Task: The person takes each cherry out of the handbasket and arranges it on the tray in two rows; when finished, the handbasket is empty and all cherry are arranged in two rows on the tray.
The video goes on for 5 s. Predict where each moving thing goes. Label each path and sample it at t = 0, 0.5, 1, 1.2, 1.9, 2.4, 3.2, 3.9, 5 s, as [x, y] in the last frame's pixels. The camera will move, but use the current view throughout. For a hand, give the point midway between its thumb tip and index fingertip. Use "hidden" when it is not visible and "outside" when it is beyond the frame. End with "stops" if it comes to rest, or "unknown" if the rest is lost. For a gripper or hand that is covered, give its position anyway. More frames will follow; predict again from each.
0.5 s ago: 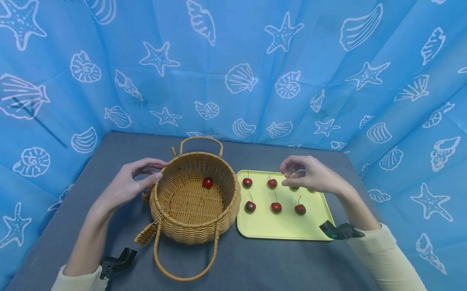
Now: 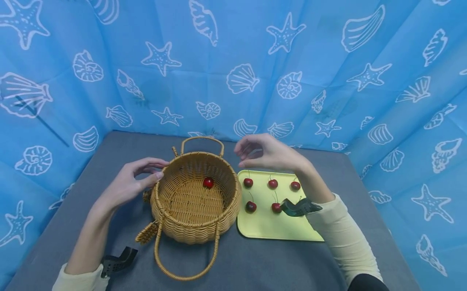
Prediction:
red cherry: [209, 184] [209, 184] [209, 184] [204, 186] [192, 191] [186, 200] [176, 206] [172, 209] [198, 169]
right hand: [242, 162] [196, 158] [186, 179] [185, 183] [181, 186] [176, 192] [179, 201] [177, 209] [203, 170]

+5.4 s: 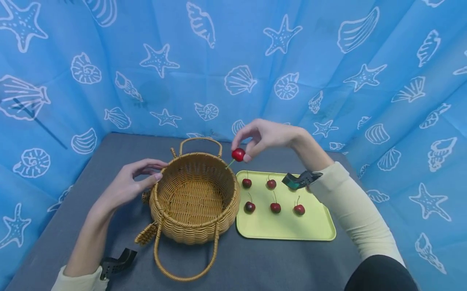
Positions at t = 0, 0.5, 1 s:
red cherry: [238, 154] [293, 169] [319, 189]
right hand: [245, 156] [299, 170] [320, 191]

